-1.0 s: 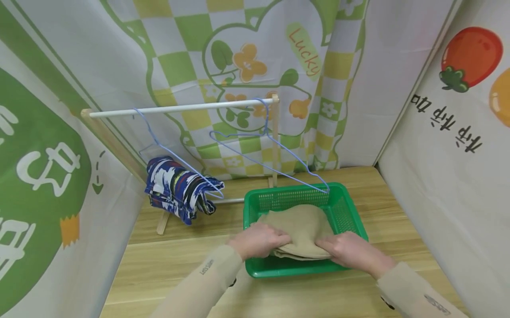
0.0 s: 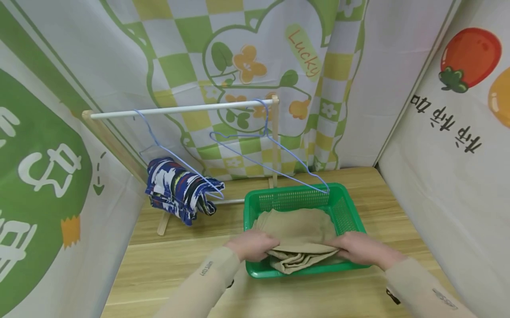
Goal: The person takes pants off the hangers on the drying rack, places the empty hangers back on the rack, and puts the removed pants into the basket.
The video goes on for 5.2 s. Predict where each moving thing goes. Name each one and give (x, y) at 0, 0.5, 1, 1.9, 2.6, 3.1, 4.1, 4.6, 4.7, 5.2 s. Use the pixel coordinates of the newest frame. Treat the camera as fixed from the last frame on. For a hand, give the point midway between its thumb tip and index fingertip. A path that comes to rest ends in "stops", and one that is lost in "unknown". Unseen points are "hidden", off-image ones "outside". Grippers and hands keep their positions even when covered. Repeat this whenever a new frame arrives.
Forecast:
folded beige pants: (297, 238) (296, 239) (296, 240) (308, 225) stops
left hand: (261, 250) (272, 248) (266, 246) (221, 212) (183, 192) (181, 186) (190, 189) (192, 192) (194, 192) (197, 193)
right hand: (318, 248) (326, 249) (326, 247) (303, 222) (268, 201) (239, 191) (206, 188) (205, 193) (205, 192) (211, 184)

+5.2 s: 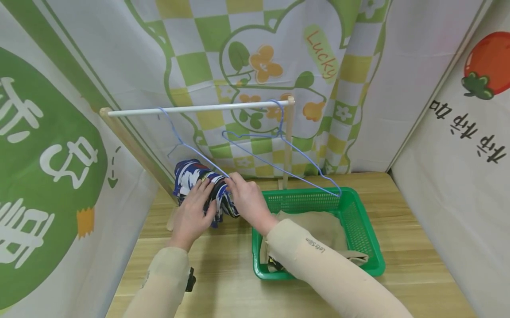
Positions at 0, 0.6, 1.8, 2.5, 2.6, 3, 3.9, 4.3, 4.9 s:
blue and white patterned pants: (203, 188) (207, 190) (212, 182) (209, 180) (209, 180) (208, 183) (206, 192) (209, 199) (209, 199)
blue wire hanger: (192, 159) (199, 158) (208, 147) (206, 146) (205, 146) (205, 150) (208, 161) (212, 166) (213, 167)
left hand: (208, 191) (213, 186) (222, 182) (225, 178) (224, 178) (224, 178) (226, 186) (225, 190) (216, 188)
right hand: (223, 183) (231, 174) (241, 167) (241, 168) (242, 168) (242, 171) (243, 174) stops

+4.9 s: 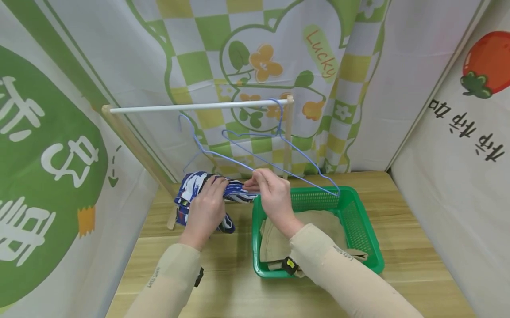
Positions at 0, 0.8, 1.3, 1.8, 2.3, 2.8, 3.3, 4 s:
blue and white patterned pants: (210, 198) (214, 190) (211, 189) (210, 188) (208, 187) (208, 187) (212, 189) (215, 192)
blue wire hanger: (213, 166) (219, 165) (218, 164) (222, 162) (226, 162) (226, 159) (228, 160) (235, 158)
left hand: (217, 186) (197, 179) (190, 178) (185, 178) (182, 177) (179, 177) (181, 179) (185, 179)
right hand: (244, 177) (254, 178) (256, 178) (259, 177) (263, 173) (265, 169) (267, 170) (270, 168)

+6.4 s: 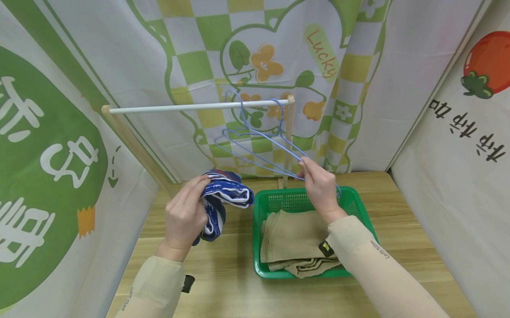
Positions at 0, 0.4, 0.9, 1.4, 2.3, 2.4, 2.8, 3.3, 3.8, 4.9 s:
blue and white patterned pants: (220, 197) (221, 198) (224, 199) (237, 199) (258, 198) (259, 199) (265, 196) (269, 194) (272, 196) (282, 205)
blue wire hanger: (255, 148) (257, 152) (256, 156) (250, 158) stops
left hand: (195, 185) (197, 185) (201, 186) (216, 185) (246, 195) (248, 195) (252, 196) (251, 198) (249, 202) (265, 205)
right hand: (292, 163) (294, 167) (295, 168) (261, 189) (267, 190) (270, 189) (274, 187) (278, 188) (280, 196) (294, 208)

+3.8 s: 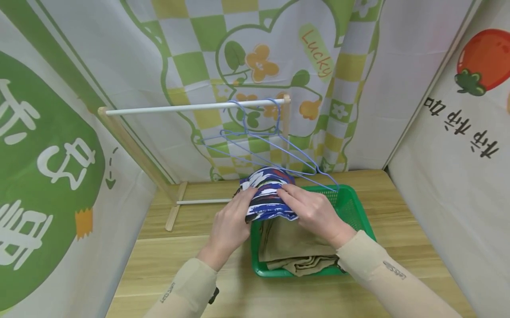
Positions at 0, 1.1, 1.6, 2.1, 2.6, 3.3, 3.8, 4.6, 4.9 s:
blue and white patterned pants: (269, 195) (279, 204) (282, 206) (284, 208) (289, 209) (303, 209) (306, 219) (303, 225) (303, 225)
left hand: (246, 202) (263, 204) (266, 208) (267, 213) (269, 214) (284, 212) (287, 222) (286, 239) (286, 242)
right hand: (277, 195) (290, 206) (295, 209) (299, 213) (305, 214) (321, 213) (321, 224) (325, 237) (321, 241)

